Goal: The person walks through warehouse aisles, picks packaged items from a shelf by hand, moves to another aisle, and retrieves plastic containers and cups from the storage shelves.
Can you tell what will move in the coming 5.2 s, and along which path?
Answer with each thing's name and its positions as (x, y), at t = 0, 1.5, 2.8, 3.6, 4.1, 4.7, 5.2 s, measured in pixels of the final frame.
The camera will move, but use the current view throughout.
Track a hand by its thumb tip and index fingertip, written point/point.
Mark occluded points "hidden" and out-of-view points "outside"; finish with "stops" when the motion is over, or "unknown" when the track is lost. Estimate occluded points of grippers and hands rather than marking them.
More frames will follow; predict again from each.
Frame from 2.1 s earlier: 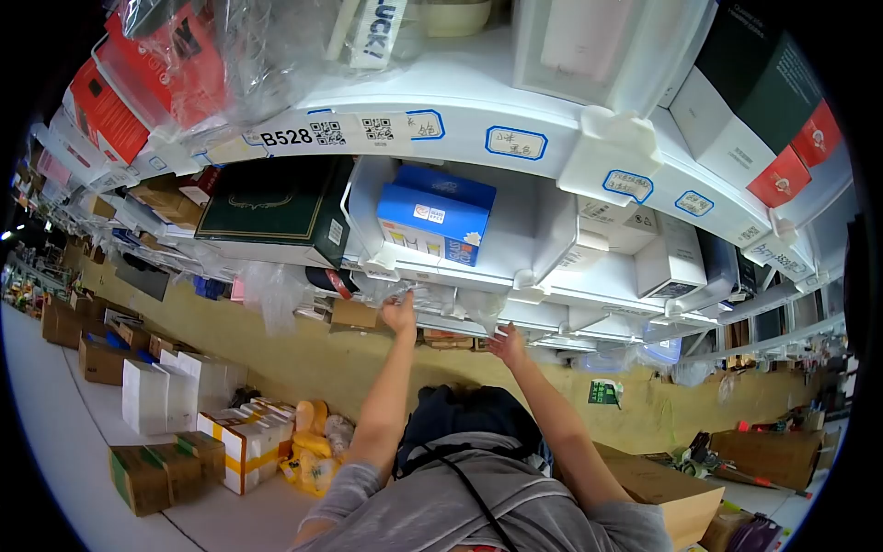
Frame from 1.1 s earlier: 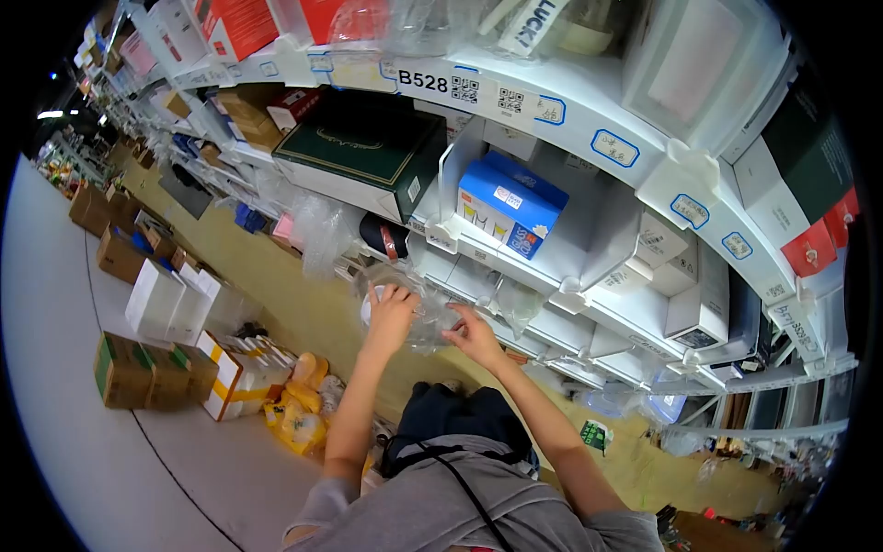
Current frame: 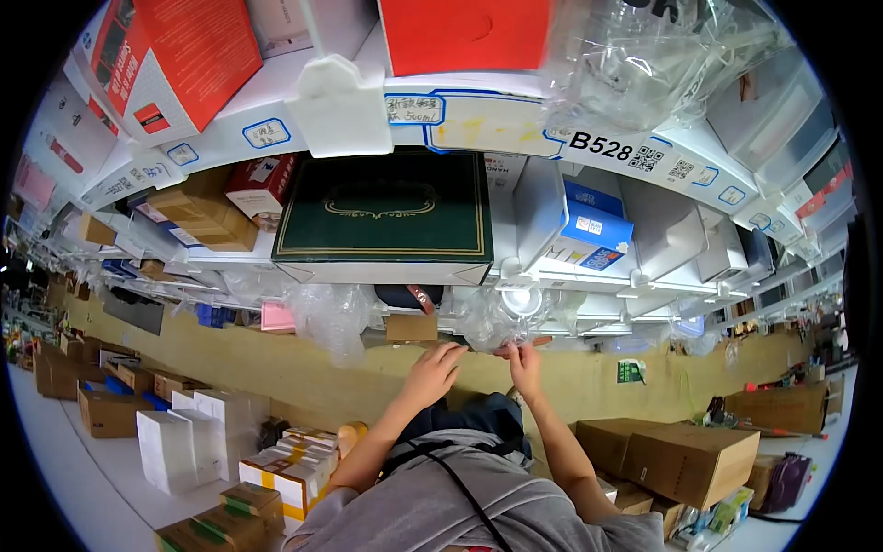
clear plastic jug with white lid in plastic bag: (502, 313) (466, 299) (474, 299) stops
clear plastic jug with white lid in plastic bag: hidden hidden (510, 300) (523, 307) (505, 344) (481, 368) (465, 381)
left hand: (458, 369)/(464, 349) (456, 293)/(476, 292) (448, 330)/(458, 334) (478, 335)/(480, 338) (476, 338)/(490, 347) (469, 358)/(477, 370) (458, 361)/(474, 379)
right hand: (509, 344)/(504, 348) (475, 293)/(479, 298) (521, 285)/(528, 280) (529, 315)/(535, 318) (524, 369)/(527, 376) (514, 397)/(521, 374) (512, 399)/(519, 391)

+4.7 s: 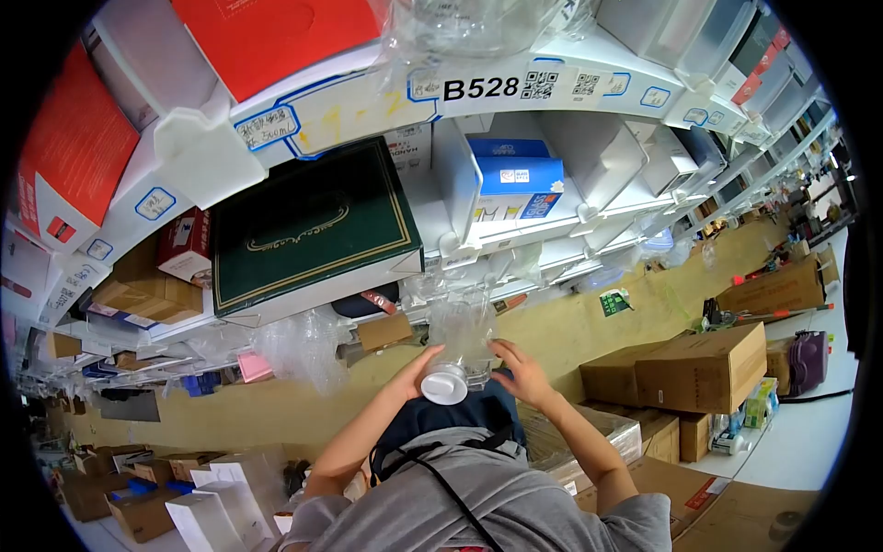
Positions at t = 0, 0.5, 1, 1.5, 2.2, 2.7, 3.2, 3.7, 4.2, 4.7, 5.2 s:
clear plastic jug with white lid in plastic bag: (457, 351) (447, 368) (447, 367) (448, 364) (453, 363) (454, 370) (461, 367) (463, 374) (457, 369) (491, 351) (505, 295)
left hand: (441, 346)/(455, 354) (433, 351)/(454, 363) (431, 354)/(454, 362) (430, 349)/(453, 358) (437, 351)/(455, 361) (433, 356)/(450, 369) (434, 350)/(430, 352) (447, 386)/(445, 374) (443, 363)/(449, 357) (479, 322)/(481, 317) (502, 289)/(491, 265)
right hand: (498, 369)/(496, 346) (497, 372)/(501, 362) (467, 374)/(481, 366) (485, 358)/(485, 366) (492, 333)/(494, 339) (481, 372)/(484, 369) (504, 374)/(509, 377) (507, 366)/(504, 378) (491, 395)/(484, 384) (486, 387)/(496, 378) (500, 334)/(506, 329)

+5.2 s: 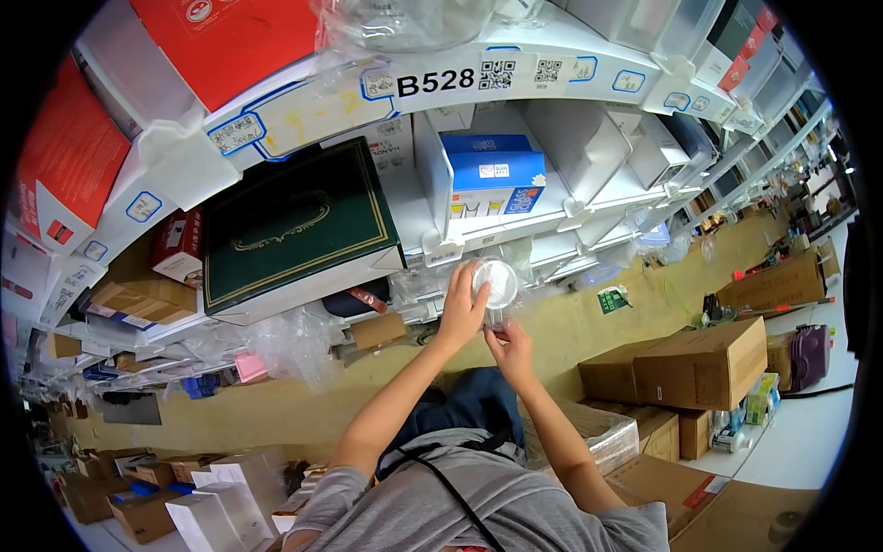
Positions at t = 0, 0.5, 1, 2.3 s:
clear plastic jug with white lid in plastic bag: (491, 291) (483, 275) (482, 272) (475, 265)
left hand: (486, 286)/(475, 262) (479, 286)/(459, 258) (477, 269)/(456, 246) (462, 262)/(448, 259)
right hand: (487, 331)/(493, 326) (474, 318)/(482, 313) (477, 312)/(487, 303) (457, 258)/(462, 249)

